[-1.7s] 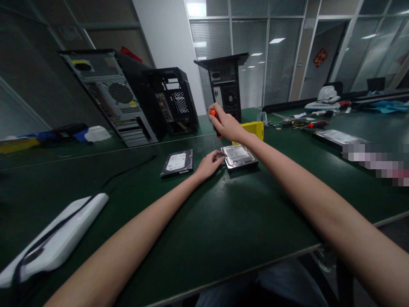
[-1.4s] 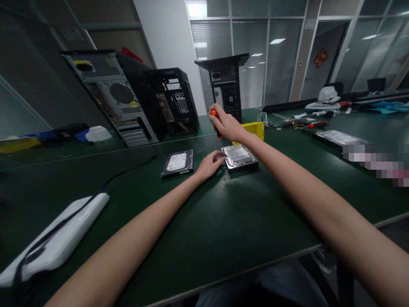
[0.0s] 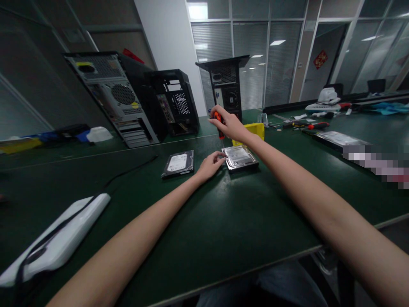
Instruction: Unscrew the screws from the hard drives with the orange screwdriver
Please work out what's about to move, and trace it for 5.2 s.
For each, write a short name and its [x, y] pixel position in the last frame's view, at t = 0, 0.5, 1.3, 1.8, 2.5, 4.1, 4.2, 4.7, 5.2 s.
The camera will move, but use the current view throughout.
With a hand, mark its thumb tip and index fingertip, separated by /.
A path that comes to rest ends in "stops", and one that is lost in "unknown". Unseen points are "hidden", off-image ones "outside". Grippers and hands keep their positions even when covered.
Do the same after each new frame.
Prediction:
orange screwdriver: [220, 130] [222, 131] [221, 131] [221, 131] [222, 131] hidden [273, 155] [272, 150] [272, 150]
left hand: [226, 158]/[226, 157] [225, 159]/[226, 157] [225, 159]/[226, 157] [225, 159]/[226, 157] [225, 159]/[226, 157] [225, 158]/[225, 158] [227, 158]/[226, 158] [233, 169]/[222, 147] [231, 173]/[219, 146]

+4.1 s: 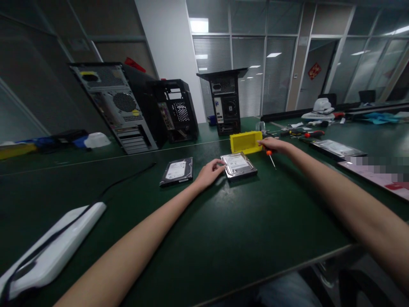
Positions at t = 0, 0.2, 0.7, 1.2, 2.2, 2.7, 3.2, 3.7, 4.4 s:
silver hard drive: [238, 165] [238, 165] [237, 165] [236, 165] [232, 162] [221, 192] [174, 205] [167, 201] [166, 191]
left hand: [226, 166]/[225, 165] [227, 166]/[226, 165] [233, 177]/[222, 155] [231, 181]/[219, 153] [232, 174]/[215, 152] [214, 215]/[199, 178] [159, 233]/[149, 192] [151, 227]/[139, 183] [152, 211]/[147, 176]

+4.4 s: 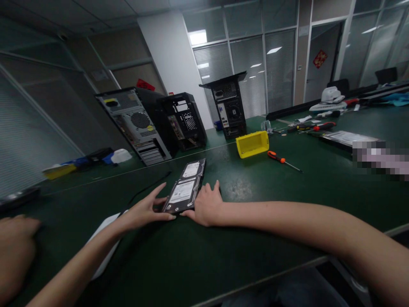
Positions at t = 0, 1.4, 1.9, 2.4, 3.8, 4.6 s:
silver hard drive: [182, 194] [187, 184] stops
silver hard drive: [349, 140] [338, 136] [308, 131] hidden [258, 173] [257, 171]
left hand: [172, 214]/[165, 182] [226, 200]/[226, 179] [246, 197]/[252, 183] [257, 188]/[233, 163] [260, 191]/[247, 164] [261, 188]/[247, 165]
right hand: [179, 215]/[199, 193] [333, 139]/[354, 129] [308, 140]/[317, 121] unknown

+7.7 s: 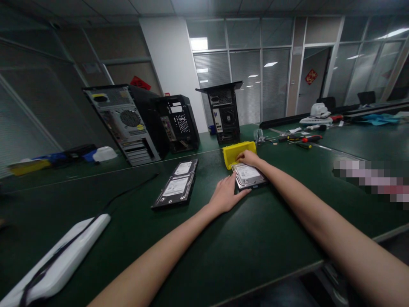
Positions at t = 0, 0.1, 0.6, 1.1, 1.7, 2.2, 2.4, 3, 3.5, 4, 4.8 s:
right hand: [239, 161]/[237, 160] [239, 161]/[237, 161] [236, 162]/[235, 163] [237, 162]/[235, 162] [234, 163]/[233, 164] [233, 160]/[233, 160] [235, 162]/[233, 163] [233, 164]/[230, 165] stops

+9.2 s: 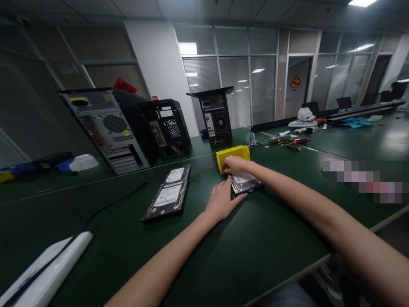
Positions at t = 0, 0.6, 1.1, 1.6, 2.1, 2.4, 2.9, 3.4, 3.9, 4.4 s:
left hand: [246, 194]/[233, 178] [245, 194]/[235, 180] [246, 195]/[236, 180] [246, 195]/[237, 182] [246, 195]/[237, 180] [246, 195]/[235, 180] [246, 196]/[234, 179] [247, 196]/[235, 181] [247, 196]/[236, 187] [247, 197]/[234, 179]
right hand: [225, 173]/[223, 172] [224, 173]/[222, 172] [226, 168]/[226, 167] [227, 168]/[227, 168] [227, 169]/[227, 169] [228, 169]/[228, 169] [230, 169]/[227, 168] [226, 172]/[224, 171] [219, 179]/[216, 180] [230, 165]/[229, 165]

